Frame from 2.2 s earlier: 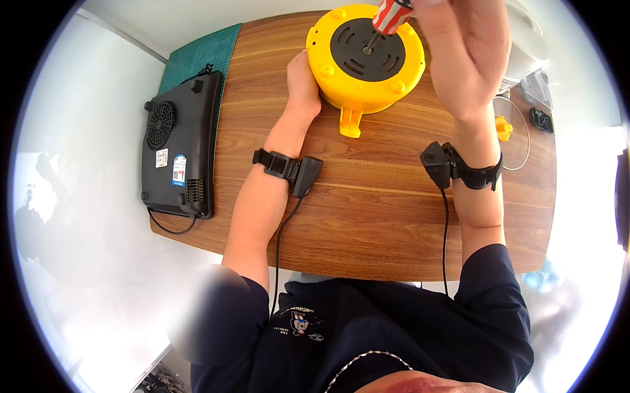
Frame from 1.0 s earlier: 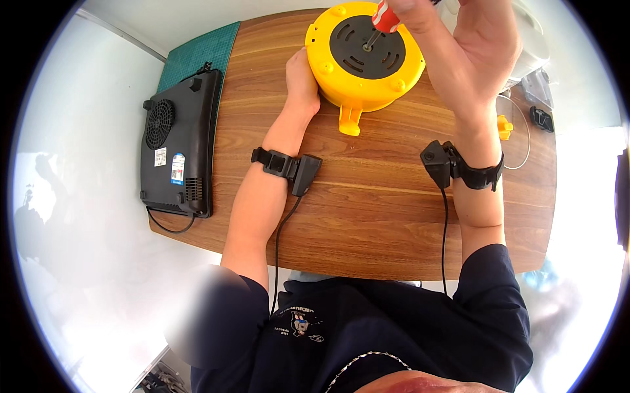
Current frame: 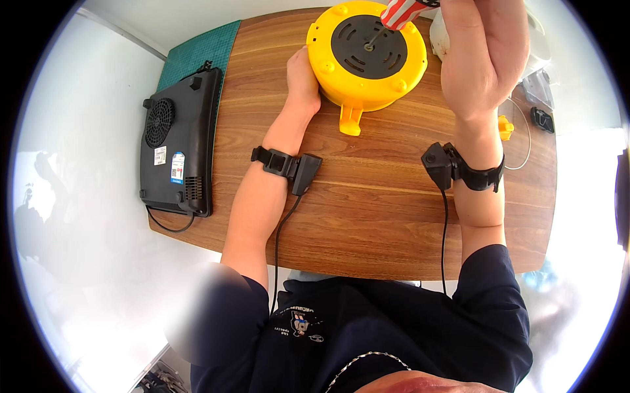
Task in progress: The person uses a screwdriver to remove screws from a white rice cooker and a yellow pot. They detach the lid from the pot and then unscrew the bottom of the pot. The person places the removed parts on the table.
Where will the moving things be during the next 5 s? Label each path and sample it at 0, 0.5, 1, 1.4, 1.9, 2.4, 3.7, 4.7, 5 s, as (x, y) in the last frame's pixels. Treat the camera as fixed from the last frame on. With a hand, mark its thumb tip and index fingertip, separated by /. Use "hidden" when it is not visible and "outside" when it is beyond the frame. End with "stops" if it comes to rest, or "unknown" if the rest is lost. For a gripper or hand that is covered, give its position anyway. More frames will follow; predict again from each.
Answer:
red and white screwdriver: (402, 11) (398, 10) (392, 14) (388, 16) (395, 14) (393, 14) (401, 11) (397, 13) (402, 9)

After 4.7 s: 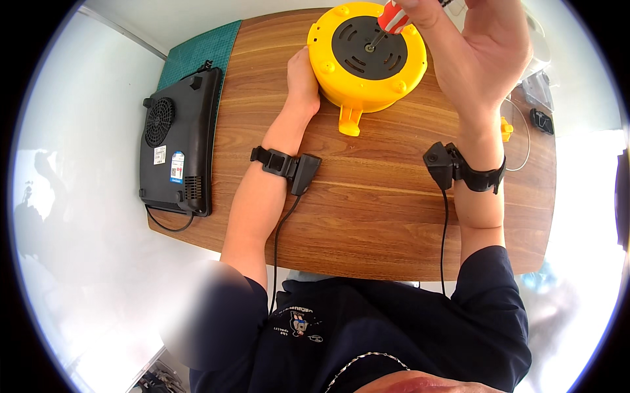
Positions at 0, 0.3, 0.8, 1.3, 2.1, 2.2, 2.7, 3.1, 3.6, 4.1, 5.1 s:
red and white screwdriver: (395, 17) (400, 14) (421, 8) (435, 11) (388, 45) (388, 45) (392, 42) stops

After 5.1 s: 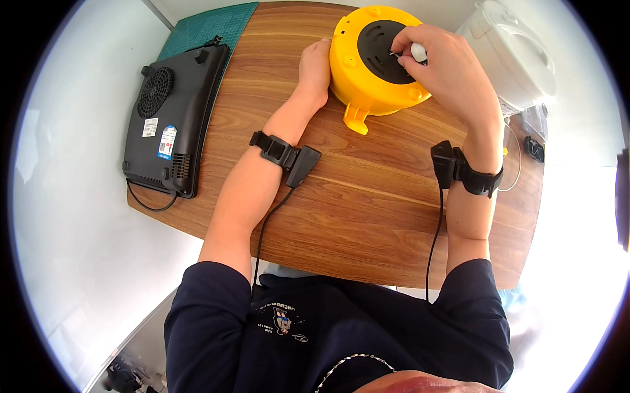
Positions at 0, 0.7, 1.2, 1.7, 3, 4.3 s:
red and white screwdriver: (418, 53) (412, 54) (408, 52) (409, 52) (408, 52) (497, 43)
left hand: (330, 43)/(341, 47) (329, 43)/(341, 50) (329, 43)/(341, 50) (329, 43)/(338, 52) (330, 43)/(341, 51) (322, 42)/(328, 46)
right hand: (407, 53)/(401, 46) (398, 54)/(397, 44) (397, 56)/(398, 45) (398, 56)/(399, 46) (399, 56)/(398, 47) (475, 35)/(479, 33)

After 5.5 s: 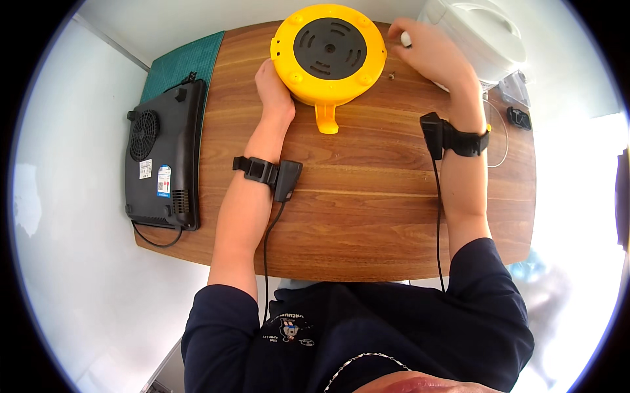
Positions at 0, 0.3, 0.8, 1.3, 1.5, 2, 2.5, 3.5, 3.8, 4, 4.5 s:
red and white screwdriver: (406, 39) (419, 21) (371, 50) (358, 65) (354, 68) (361, 64) (371, 42) (376, 42) (364, 49) (365, 51) (338, 137)
round black vented cover: (330, 48) (330, 48) (330, 48) (319, 50) (321, 52) (330, 58) (330, 57) (339, 60) (349, 121) (377, 181) (377, 181)
left hand: (277, 60)/(281, 66) (278, 59)/(282, 66) (272, 60)/(281, 64) (272, 59)/(281, 64) (272, 59)/(281, 62) (273, 58)/(286, 53) (272, 59)/(287, 55) (271, 61)/(285, 57) (269, 61)/(283, 57) (271, 62)/(283, 60) (274, 62)/(280, 67)
right hand: (395, 45)/(395, 34) (397, 20)/(400, 17) (345, 63)/(337, 39) (344, 92)/(335, 49) (345, 99)/(337, 53) (346, 89)/(349, 58) (356, 41)/(358, 29) (365, 37)/(371, 31) (345, 48)/(352, 36) (339, 64)/(351, 52) (347, 153)/(337, 130)

